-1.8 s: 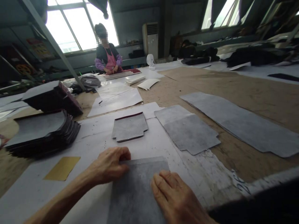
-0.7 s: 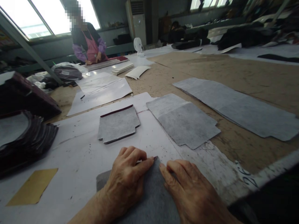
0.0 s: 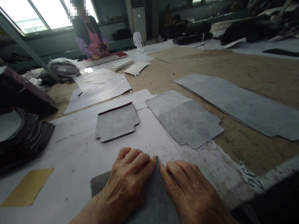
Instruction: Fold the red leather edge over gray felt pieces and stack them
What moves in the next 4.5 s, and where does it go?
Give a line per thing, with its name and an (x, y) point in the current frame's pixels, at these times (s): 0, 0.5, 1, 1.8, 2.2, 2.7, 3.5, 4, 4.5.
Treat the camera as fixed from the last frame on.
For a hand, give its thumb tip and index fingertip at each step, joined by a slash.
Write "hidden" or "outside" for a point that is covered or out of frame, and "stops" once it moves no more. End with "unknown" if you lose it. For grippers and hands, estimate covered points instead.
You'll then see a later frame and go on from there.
gray felt piece with red leather backing: (147, 202) (147, 204) (147, 205) (135, 211) (136, 210) (130, 211) (116, 217) (114, 218) (113, 215)
left hand: (148, 167)/(160, 160) (149, 168)/(160, 163) (146, 166)/(160, 163) (126, 171)/(140, 166) (128, 172)/(138, 169) (124, 174)/(136, 169) (109, 181)/(122, 177) (95, 185)/(109, 180) (90, 184)/(106, 178)
right hand: (178, 188)/(160, 169) (178, 187)/(160, 171) (175, 170)/(157, 161) (167, 178)/(152, 167) (176, 157)/(162, 155) (147, 174)/(136, 171) (124, 183)/(121, 174) (125, 181)/(115, 174) (114, 183)/(108, 181)

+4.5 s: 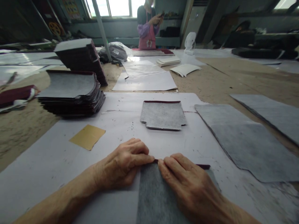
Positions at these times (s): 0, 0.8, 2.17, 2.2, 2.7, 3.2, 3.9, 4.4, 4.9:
gray felt piece with red leather backing: (166, 200) (172, 205) (175, 205) (171, 204) (186, 191) (207, 172) (169, 118) (164, 116) (168, 116)
left hand: (141, 160)/(156, 162) (146, 197)/(156, 184) (144, 183)/(152, 161) (147, 182)/(154, 163) unknown
right hand: (169, 172)/(157, 166) (169, 172)/(149, 161) (176, 172)/(172, 173) (176, 174)/(172, 175) (215, 193)/(214, 195) (244, 160)/(244, 164) (179, 98)/(181, 102) (176, 101)/(178, 101) (219, 108)/(216, 110)

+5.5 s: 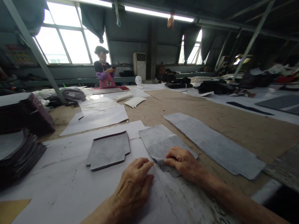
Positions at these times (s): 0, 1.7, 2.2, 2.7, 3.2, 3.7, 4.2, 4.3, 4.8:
gray felt piece with red leather backing: (166, 146) hidden hidden (216, 156) (135, 220) outside outside outside outside
left hand: (149, 175)/(156, 167) (156, 171)/(158, 161) (156, 169)/(156, 158) (157, 170)/(154, 152) (119, 194)/(120, 209) outside/(94, 212) (131, 195)/(138, 188) (131, 193)/(138, 186) (129, 193)/(140, 189)

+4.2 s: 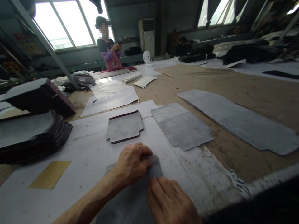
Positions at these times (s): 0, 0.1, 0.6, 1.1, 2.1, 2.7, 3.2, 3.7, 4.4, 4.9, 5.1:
gray felt piece with red leather backing: (135, 196) (138, 194) (143, 193) (144, 193) (143, 193) (137, 194) (135, 197) (128, 196) (125, 199) stops
left hand: (149, 163)/(154, 158) (148, 162)/(154, 156) (146, 161)/(157, 158) (151, 169)/(158, 160) (149, 165)/(158, 160) (132, 165)/(145, 162) (135, 167)/(143, 166) (120, 164)/(132, 164) (121, 170)/(133, 169) (109, 168)/(120, 168) (110, 170)/(121, 170)
right hand: (158, 195)/(148, 187) (160, 192)/(149, 185) (174, 172)/(159, 163) (173, 170)/(158, 163) (172, 169)/(158, 163) (165, 169)/(152, 164) (171, 152)/(162, 152) (152, 166)/(141, 161) (134, 170)/(131, 167) (136, 167)/(127, 162) (132, 169)/(126, 165)

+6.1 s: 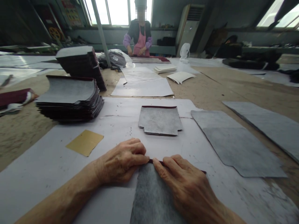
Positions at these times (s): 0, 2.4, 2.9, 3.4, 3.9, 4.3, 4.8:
gray felt piece with red leather backing: (166, 200) hidden hidden (163, 163) (171, 139) (163, 121) (161, 122)

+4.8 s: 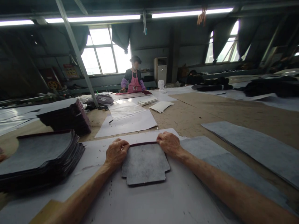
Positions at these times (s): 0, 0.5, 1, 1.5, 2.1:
gray felt piece with red leather backing: (220, 162) (220, 162) (224, 170) (231, 169) (238, 170)
left hand: (128, 144)/(129, 146) (126, 144)/(126, 140) (183, 210)/(186, 196) (218, 210)/(225, 203) (209, 184)/(214, 180)
right hand: (157, 140)/(159, 139) (168, 137)/(168, 134) (235, 207)/(230, 200) (233, 187)/(246, 207) (240, 210)/(236, 200)

